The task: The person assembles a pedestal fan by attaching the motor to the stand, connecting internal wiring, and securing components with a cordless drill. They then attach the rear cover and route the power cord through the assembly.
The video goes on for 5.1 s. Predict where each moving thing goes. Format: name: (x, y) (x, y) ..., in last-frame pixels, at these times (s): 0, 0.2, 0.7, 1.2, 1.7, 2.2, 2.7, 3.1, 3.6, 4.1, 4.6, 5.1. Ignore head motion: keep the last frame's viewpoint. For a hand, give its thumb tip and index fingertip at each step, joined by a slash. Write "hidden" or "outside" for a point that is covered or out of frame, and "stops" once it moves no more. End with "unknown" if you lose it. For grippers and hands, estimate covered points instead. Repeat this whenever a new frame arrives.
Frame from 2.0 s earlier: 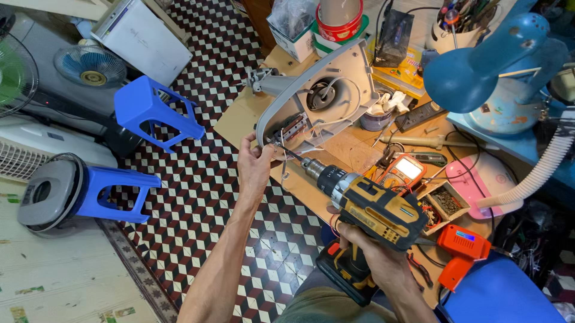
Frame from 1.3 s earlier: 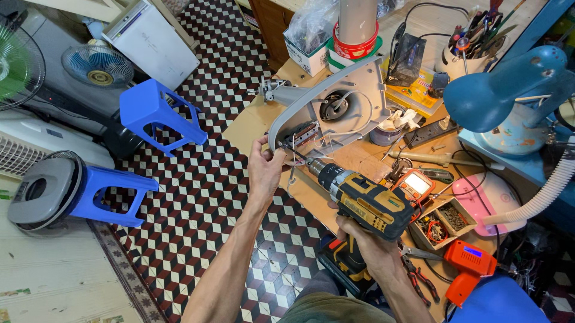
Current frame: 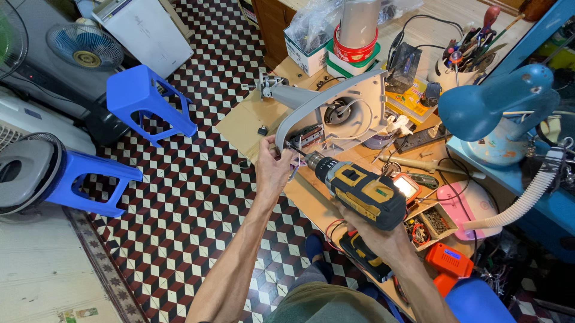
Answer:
yellow and black cordless drill: (361, 195) (360, 196) (353, 205) (354, 215) (347, 223) (362, 224) (401, 248) (481, 295) (451, 230) (438, 221) stops
grey fan stand with base and motor: (328, 109) (328, 110) (325, 117) (322, 125) (320, 135) (327, 134) (324, 129) (327, 129) (332, 135) (322, 129) (315, 120) (294, 99)
left hand: (289, 148)/(280, 138) (289, 150)/(280, 139) (288, 154)/(280, 142) (289, 159)/(280, 147) (289, 160)/(281, 150) (289, 160)/(284, 148) (285, 154)/(278, 140) (289, 160)/(280, 146) (294, 170)/(286, 160) (292, 164)/(284, 155) (271, 137)/(265, 131) (240, 107)/(244, 112)
right hand: (342, 210)/(339, 198) (344, 212)/(344, 199) (343, 222)/(347, 173) (348, 228)/(341, 177) (360, 218)/(333, 190) (358, 207)/(333, 191) (388, 242)/(381, 213) (449, 289)/(450, 281) (440, 224)/(433, 219) (440, 238)/(452, 238) (343, 165)/(335, 163) (329, 139)/(323, 145)

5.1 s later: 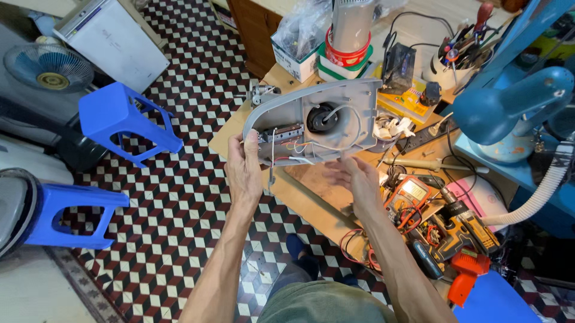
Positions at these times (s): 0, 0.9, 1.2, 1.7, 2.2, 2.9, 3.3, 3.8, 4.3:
grey fan stand with base and motor: (310, 119) (302, 110) (309, 103) (310, 104) (315, 92) (319, 93) (327, 103) (322, 123) (329, 142)
grey power cord: (271, 175) (271, 175) (271, 175) (271, 175) (280, 161) (285, 170) (289, 135) (314, 156) (340, 183)
left hand: (253, 134)/(253, 135) (252, 121)/(256, 124) (244, 118)/(251, 122) (243, 120)/(250, 122) (248, 107)/(258, 109) (255, 104)/(262, 106) (267, 121)/(268, 119) (283, 151)/(281, 145) (297, 172)/(306, 166)
right hand: (347, 156)/(338, 162) (329, 101)/(336, 100) (318, 141)/(320, 126) (305, 153)/(297, 139) (297, 115)/(290, 102) (277, 181)/(269, 186) (277, 143)/(271, 143) (301, 160)/(294, 164) (323, 182)/(314, 178)

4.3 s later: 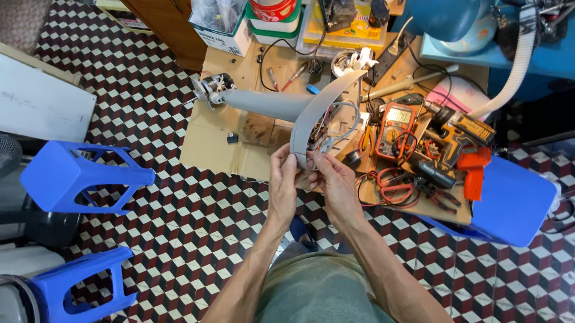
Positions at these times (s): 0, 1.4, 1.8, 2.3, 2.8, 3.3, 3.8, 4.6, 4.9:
grey fan stand with base and motor: (305, 111) (310, 123) (299, 119) (292, 147) stops
grey power cord: (327, 145) (349, 153) (352, 177) (303, 205) (290, 211) (160, 230) (150, 274) (238, 222) (239, 195)
left hand: (287, 157)/(293, 147) (333, 164)/(319, 148) (335, 163)/(317, 153) (279, 187)/(287, 196) (200, 204)/(209, 205) (165, 251)/(190, 242) (207, 234)/(174, 218) (123, 182)/(157, 175) (259, 302)/(253, 246)
right hand: (318, 155)/(306, 155) (329, 174)/(326, 162) (343, 185)/(338, 186) (332, 189)/(324, 192) (369, 186)/(367, 191) (223, 208)/(224, 235) (153, 288)/(165, 293) (277, 270)/(293, 271) (271, 231)/(273, 257)

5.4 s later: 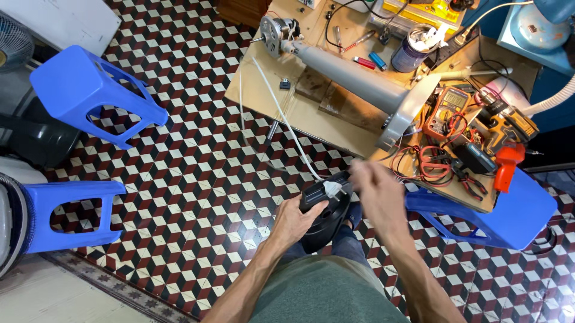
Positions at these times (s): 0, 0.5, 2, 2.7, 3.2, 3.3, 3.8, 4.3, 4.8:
black plastic base cover: (325, 212) (314, 184) (343, 233) (374, 201) (381, 210) (380, 207) (395, 201) (412, 181) (398, 163)
grey power cord: (289, 130) (374, 196) (384, 213) (435, 222) (438, 242) (429, 246) (384, 223) (431, 176) (496, 110)
left hand: (325, 204)/(321, 199) (305, 161)/(300, 167) (353, 210)/(341, 206) (370, 208)/(372, 196) (370, 214)/(373, 200) (373, 215)/(373, 202) (373, 215)/(371, 211) (402, 181)/(393, 181) (420, 132)/(402, 135)
right hand: (356, 167)/(353, 171) (432, 241)/(436, 237) (363, 209)/(365, 196) (441, 236)/(433, 236) (448, 262)/(441, 266) (433, 265)/(425, 270) (384, 216)/(366, 227) (430, 201)/(446, 195) (426, 150)/(419, 145)

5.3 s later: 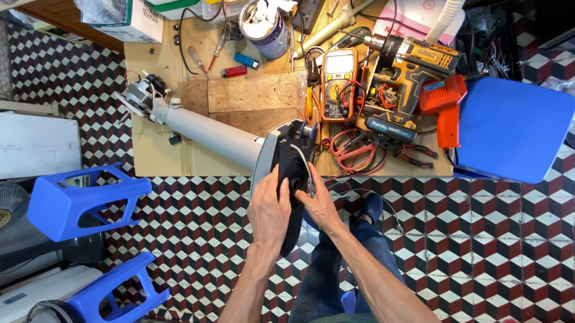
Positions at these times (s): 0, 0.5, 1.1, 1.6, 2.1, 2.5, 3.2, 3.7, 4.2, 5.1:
grey fan stand with base and motor: (234, 144) (224, 145) (129, 71) (77, 56) (64, 81) (71, 109) (119, 150) (137, 160) (146, 160) (162, 154)
black plastic base cover: (291, 193) (270, 194) (110, 200) (37, 196) (20, 202) (33, 222) (87, 239) (121, 241) (139, 232) (164, 202)
grey power cord: (305, 163) (305, 163) (112, 188) outside outside outside (56, 220) (96, 224) (116, 212) (157, 167)
left hand: (286, 182)/(278, 169) (267, 176)/(260, 164) (33, 157)/(55, 144) outside outside outside (39, 231)/(26, 237) (86, 240)/(62, 252) (108, 231)/(38, 230) (124, 211)/(56, 201)
right hand: (296, 194)/(309, 164) (279, 182)/(290, 151) (169, 117)/(176, 90) (82, 104)/(82, 99) (63, 114)/(66, 106) (67, 137)/(74, 136) (123, 179)/(127, 162) (155, 192)/(154, 177) (178, 189)/(176, 169) (212, 146)/(213, 148)

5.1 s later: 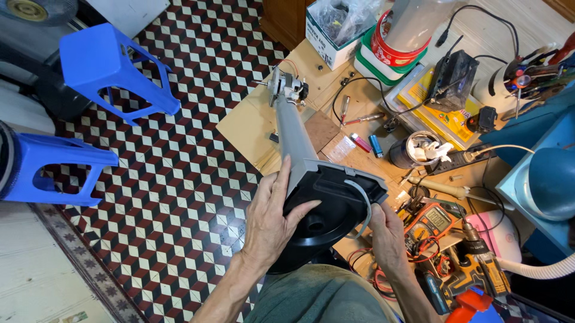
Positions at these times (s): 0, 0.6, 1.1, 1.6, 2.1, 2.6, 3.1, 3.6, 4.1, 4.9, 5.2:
grey fan stand with base and motor: (301, 153) (320, 97) (311, 82) (294, 74) (284, 79) (287, 65) (289, 84) (301, 101) (299, 88) (295, 112) (294, 111)
black plastic base cover: (322, 214) (301, 186) (293, 180) (292, 112) (301, 104) (291, 101) (284, 126) (295, 143) (295, 177) (292, 195) (289, 196)
grey power cord: (367, 205) (367, 185) (361, 178) (352, 87) (357, 99) (360, 104) (354, 99) (364, 111) (360, 131) (335, 143) (330, 146)
left hand: (317, 207)/(287, 157) (286, 140)/(267, 88) (280, 131)/(252, 69) (254, 105)/(235, 67) (237, 189)/(254, 173) (231, 188)/(241, 168) (233, 204)/(238, 188) (268, 179)/(247, 151) (272, 205)/(245, 164) (273, 163)/(258, 140) (277, 158)/(248, 114)
right hand: (376, 207)/(362, 200) (376, 138)/(353, 136) (363, 119)/(339, 129) (362, 39)/(357, 76) (378, 22)/(353, 34) (373, 35)/(347, 33) (311, 107)/(339, 58) (317, 128)/(345, 69) (320, 153)/(346, 117) (326, 159)/(346, 122) (323, 162)/(356, 124)

